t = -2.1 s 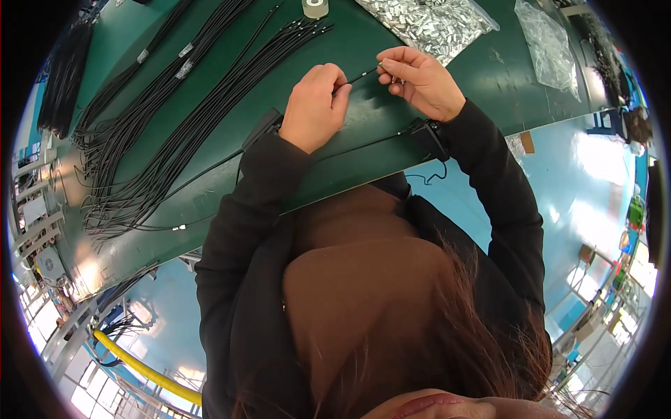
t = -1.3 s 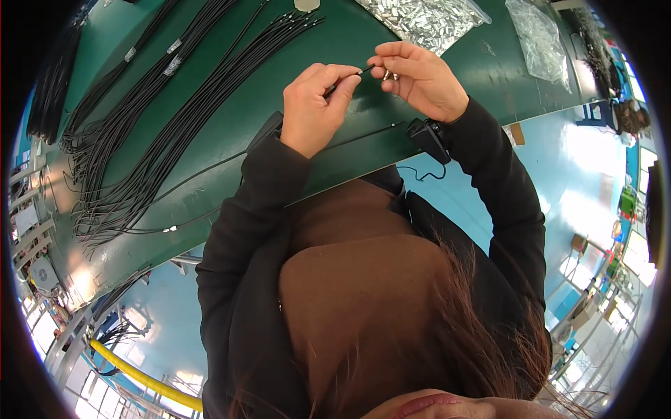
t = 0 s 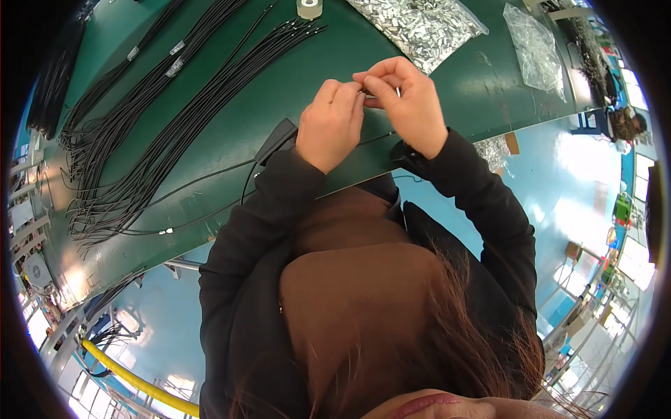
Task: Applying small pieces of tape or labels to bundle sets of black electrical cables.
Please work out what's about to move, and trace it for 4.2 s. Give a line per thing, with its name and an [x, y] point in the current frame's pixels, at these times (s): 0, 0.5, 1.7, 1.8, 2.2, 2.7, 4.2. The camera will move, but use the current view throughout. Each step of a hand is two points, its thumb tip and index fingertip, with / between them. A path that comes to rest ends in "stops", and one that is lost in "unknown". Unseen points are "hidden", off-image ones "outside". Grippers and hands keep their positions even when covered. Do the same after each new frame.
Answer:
black cable: [233, 168] [237, 169] [237, 184] [234, 189] [248, 164] [179, 222] [319, 170]
left hand: [362, 96]/[363, 86] [365, 104]/[359, 75] [362, 108]/[355, 103] [358, 114]/[351, 112] [233, 171]/[226, 168] [168, 223]/[166, 216] [216, 155]/[216, 151]
right hand: [374, 76]/[371, 72] [375, 81]/[370, 86] [364, 86]/[377, 95] [366, 84]/[377, 93] [393, 94]/[401, 102] [397, 114]/[409, 118] [391, 71]/[390, 79]

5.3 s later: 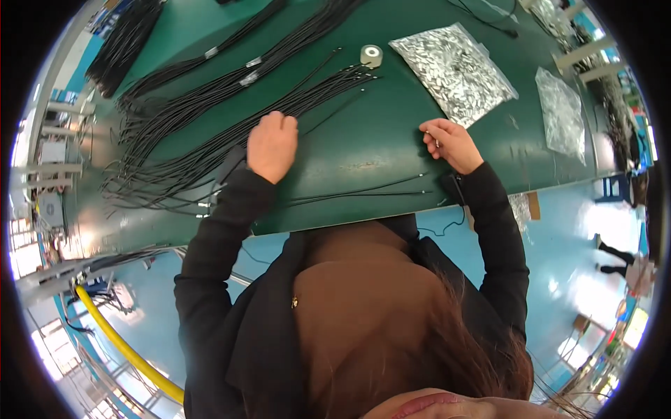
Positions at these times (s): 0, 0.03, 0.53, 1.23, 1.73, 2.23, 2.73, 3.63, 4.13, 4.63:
black cable: [257, 159] [261, 156] [255, 174] [263, 177] [268, 179] [267, 181] [269, 182] [240, 190] [266, 181] [281, 196]
handful of small metal sleeves: [437, 141] [436, 142] [420, 133] [419, 137] [419, 140] [408, 128] [397, 137] hidden hidden hidden
left hand: [286, 131]/[282, 125] [301, 130]/[295, 124] [389, 127]/[384, 125] [393, 132]/[390, 130] [395, 133]/[392, 131] [389, 135]/[390, 131] [398, 139]/[396, 132] [290, 176]/[288, 173] [208, 192]/[206, 190] [205, 195]/[204, 195]
right hand: [433, 127]/[428, 132] [432, 127]/[426, 131] [420, 116]/[413, 114] [398, 126]/[394, 130] [418, 120]/[409, 122] [411, 125]/[407, 123] [398, 130]/[399, 137] [414, 137]/[416, 143] [423, 147]/[427, 151] [433, 184]/[437, 182]

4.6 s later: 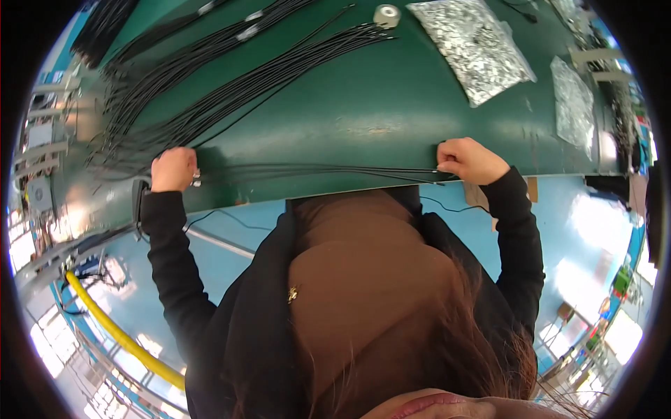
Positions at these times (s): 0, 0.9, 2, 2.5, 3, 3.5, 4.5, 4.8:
black cable: [273, 166] [325, 169] hidden hidden hidden hidden hidden hidden
black cable: [252, 109] [247, 142] [258, 142] [259, 147] [260, 153] [260, 152] [260, 160] [260, 160]
handful of small metal sleeves: hidden [486, 36] [488, 41] [445, 81] [437, 88] [433, 88] [425, 88] [422, 84]
left hand: [191, 167]/[189, 167] [355, 94]/[355, 86] [377, 81]/[378, 75] [379, 81]/[379, 76] [375, 84]/[376, 80] [374, 88]/[377, 81] [386, 83]/[383, 86] [392, 79]/[388, 82]
right hand: [442, 159]/[446, 156] [484, 26]/[485, 31] [486, 24]/[478, 23] [435, 58]/[419, 64] [425, 60]/[412, 66] [422, 61]/[410, 66] [413, 62]/[396, 65] [420, 63]/[395, 61]

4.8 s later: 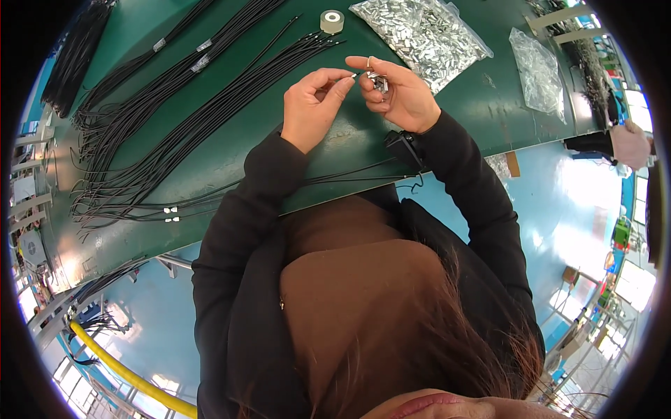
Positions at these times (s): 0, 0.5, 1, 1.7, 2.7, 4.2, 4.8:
black cable: [233, 184] [232, 186] [236, 184] [231, 186] [198, 208] [294, 180] [294, 180]
handful of small metal sleeves: [379, 83] [383, 84] [385, 84] [387, 84] [429, 138] [410, 98] [386, 100]
left hand: [348, 83]/[346, 87] [342, 89]/[339, 90] [351, 97]/[350, 92] [353, 99]/[347, 95] [172, 204]/[170, 203] [313, 78]/[307, 72] [340, 97]/[340, 91]
right hand: [374, 62]/[349, 64] [362, 79]/[354, 79] [371, 93]/[364, 82] [363, 87]/[362, 89] [419, 140]/[421, 143] [400, 76]/[392, 78] [369, 83]/[361, 83]

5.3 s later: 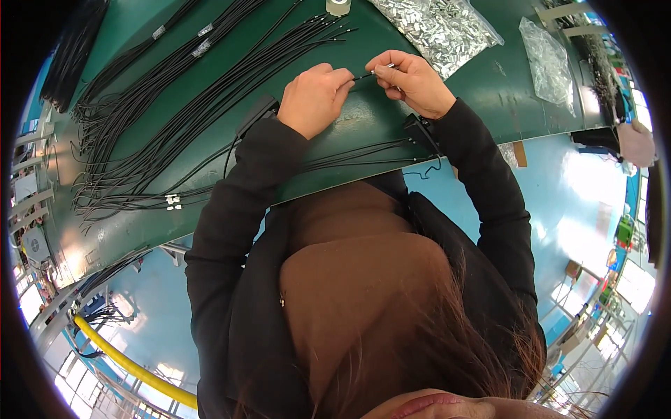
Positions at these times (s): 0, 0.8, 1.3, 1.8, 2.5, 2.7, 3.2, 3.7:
black cable: [223, 150] [227, 155] [227, 155] [232, 152] [258, 129] [217, 153] [214, 176] [254, 167]
handful of small metal sleeves: [395, 86] [391, 86] [393, 89] hidden hidden hidden hidden [432, 97]
left hand: [348, 86]/[350, 78] [354, 83]/[349, 77] [354, 85]/[352, 78] [362, 87]/[359, 82] [250, 130]/[249, 128] [187, 167]/[186, 162] [173, 192]/[173, 186] [248, 98]/[247, 86]
right hand: [374, 71]/[366, 71] [379, 60]/[373, 66] [377, 62]/[376, 71] [359, 68]/[365, 82] [409, 78]/[415, 89] [421, 100]/[429, 110] [422, 127]/[431, 127] [420, 79]/[409, 83]

